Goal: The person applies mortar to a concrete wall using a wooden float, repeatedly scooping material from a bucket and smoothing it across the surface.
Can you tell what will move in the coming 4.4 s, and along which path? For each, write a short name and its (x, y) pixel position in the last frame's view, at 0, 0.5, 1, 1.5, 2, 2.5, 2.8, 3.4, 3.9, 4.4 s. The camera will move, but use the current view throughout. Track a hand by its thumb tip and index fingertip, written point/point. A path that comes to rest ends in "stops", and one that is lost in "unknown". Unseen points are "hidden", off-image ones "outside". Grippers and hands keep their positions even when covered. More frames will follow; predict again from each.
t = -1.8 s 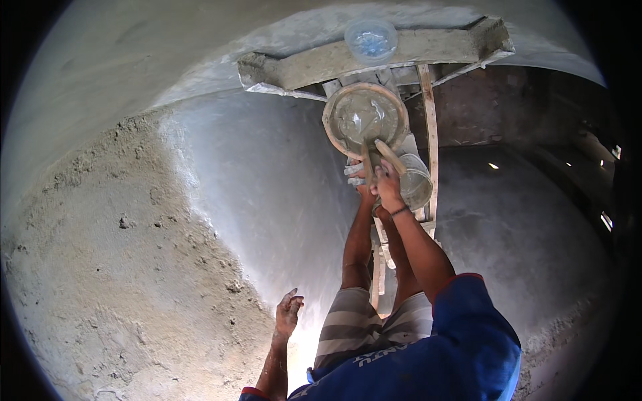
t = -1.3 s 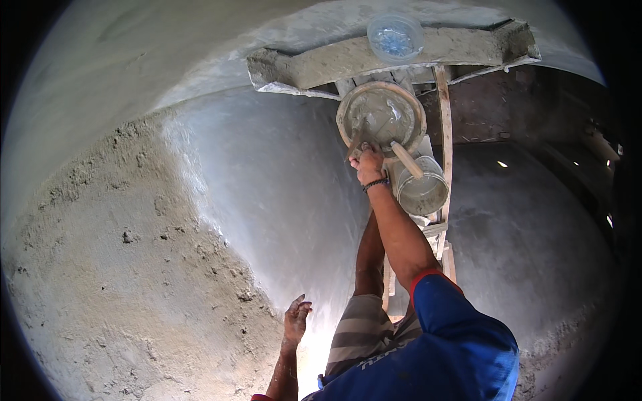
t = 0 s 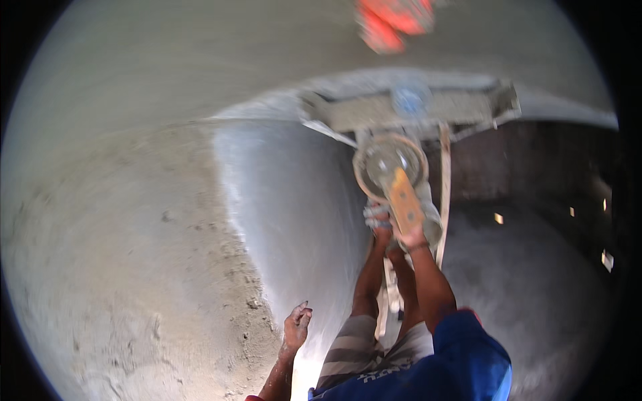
rectangular wooden float: (403, 202) (384, 162) hidden hidden hidden hidden hidden hidden hidden hidden
left hand: (310, 313)/(306, 302) outside unknown
right hand: (417, 203)/(400, 197) (418, 172)/(351, 175) unknown

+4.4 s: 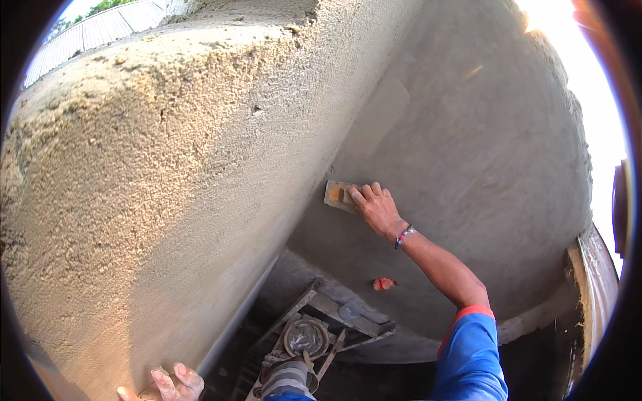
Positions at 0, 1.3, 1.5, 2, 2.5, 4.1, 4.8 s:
rectangular wooden float: (347, 197) (365, 155) (343, 201) (362, 163) (377, 147) (346, 201) (373, 158)
right hand: (364, 204)/(356, 187) (381, 171)/(374, 150) (356, 211)/(347, 193) (380, 177)/(372, 155) (395, 168)/(389, 141) (366, 206)/(356, 187) (397, 169)/(396, 146)

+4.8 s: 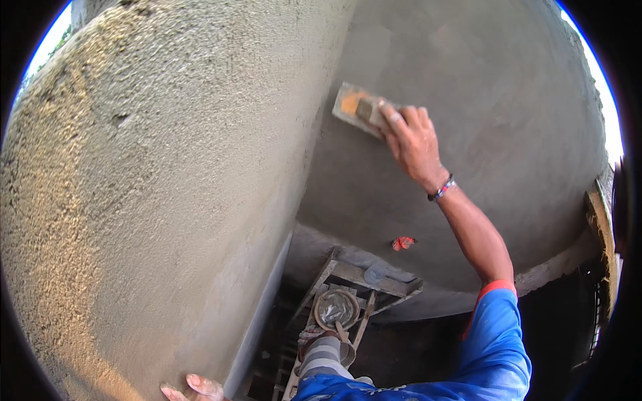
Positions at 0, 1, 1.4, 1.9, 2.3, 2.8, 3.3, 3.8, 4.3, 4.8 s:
rectangular wooden float: (366, 112) (353, 125) (314, 269) (358, 329) (396, 323) (399, 331) (358, 208) (327, 139) (362, 53) (318, 175)
right hand: (396, 120)/(390, 95) (367, 138)/(354, 120) (320, 269)/(321, 259) (373, 330)/(361, 329) (408, 330)/(394, 325) (415, 331)/(393, 331) (389, 347)/(382, 345) (400, 338)/(396, 335) (393, 330)/(390, 326) (387, 339)/(385, 335)

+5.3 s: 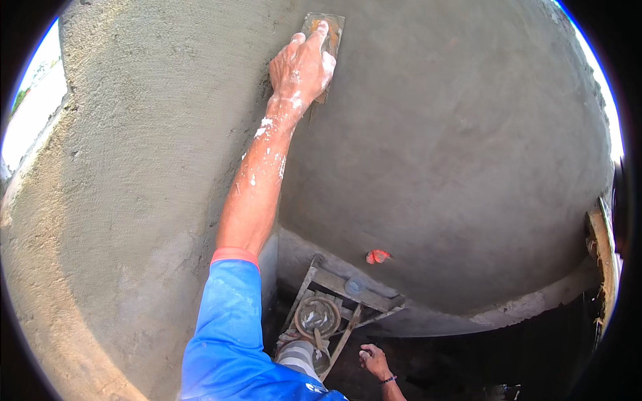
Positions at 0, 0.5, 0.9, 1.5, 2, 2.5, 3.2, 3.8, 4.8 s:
rectangular wooden float: (320, 57) (305, 203) (306, 89) (331, 55) (316, 199) (315, 107) (304, 96) (321, 72) (300, 107)
left hand: (325, 64)/(320, 30) (307, 208)/(305, 186) (307, 100)/(302, 69) (332, 60)/(326, 28) (323, 204)/(320, 181) (324, 114)/(316, 86) (311, 98)/(302, 70) (329, 83)/(317, 51) (314, 107)/(302, 79)
right hand: (361, 352)/(361, 348) (358, 355)/(358, 351) (366, 356)/(366, 352) (373, 359)/(373, 355) (361, 364)/(362, 357) (367, 368)/(369, 364) (366, 366)/(368, 360) (373, 363)/(374, 357) (362, 374)/(364, 370)

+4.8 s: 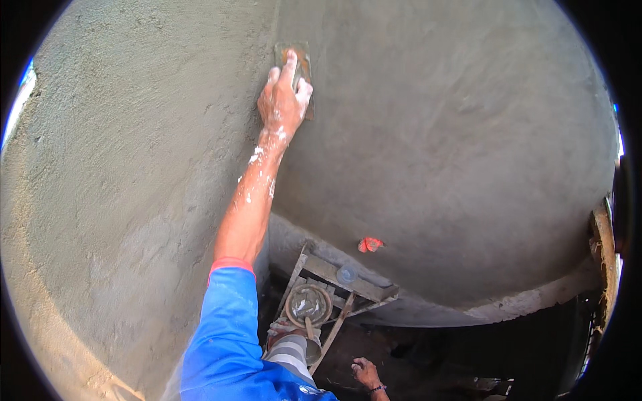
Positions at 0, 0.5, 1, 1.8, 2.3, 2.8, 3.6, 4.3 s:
rectangular wooden float: (294, 81) (318, 96) (333, 176) (299, 118) (333, 58) (335, 191) outside (351, 6)
left hand: (309, 81)/(297, 52) (325, 106)/(317, 69) (334, 180)/(327, 154) (308, 123)/(296, 96) (334, 65)/(328, 32) (339, 196)/(332, 170) (376, 17)/outside (382, 9)/outside
right hand: (356, 365)/(357, 361) (369, 343)/(371, 337) (354, 373)/(355, 369) (352, 362)/(353, 357) (368, 350)/(369, 345) (359, 363)/(360, 358) (364, 358)/(365, 354) (365, 343)/(366, 339)

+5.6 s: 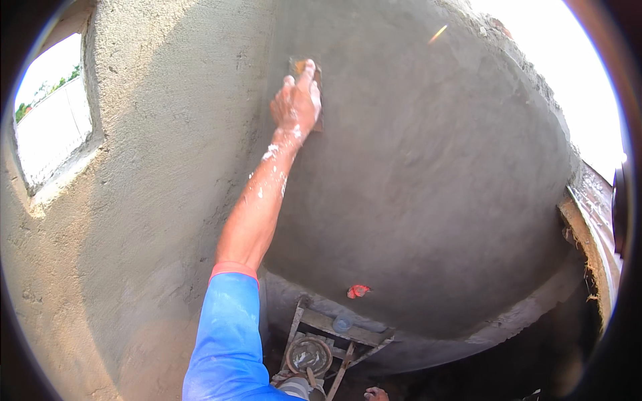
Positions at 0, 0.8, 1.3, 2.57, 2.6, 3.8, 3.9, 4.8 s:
rectangular wooden float: (305, 94) (352, 70) (336, 164) (315, 236) (311, 241) (277, 197) (276, 225) (332, 386)
left hand: (315, 97)/(312, 75) (357, 49)/(357, 29) (345, 170)/(346, 150) (319, 238)/(316, 223) (316, 244)/(311, 230) (286, 196)/(281, 180) (284, 226)/(278, 212) (328, 382)/(332, 378)
right hand: (365, 395)/(364, 391) (357, 389)/(357, 386) (356, 389)/(357, 385) outside outside outside outside (339, 395)/(324, 391)

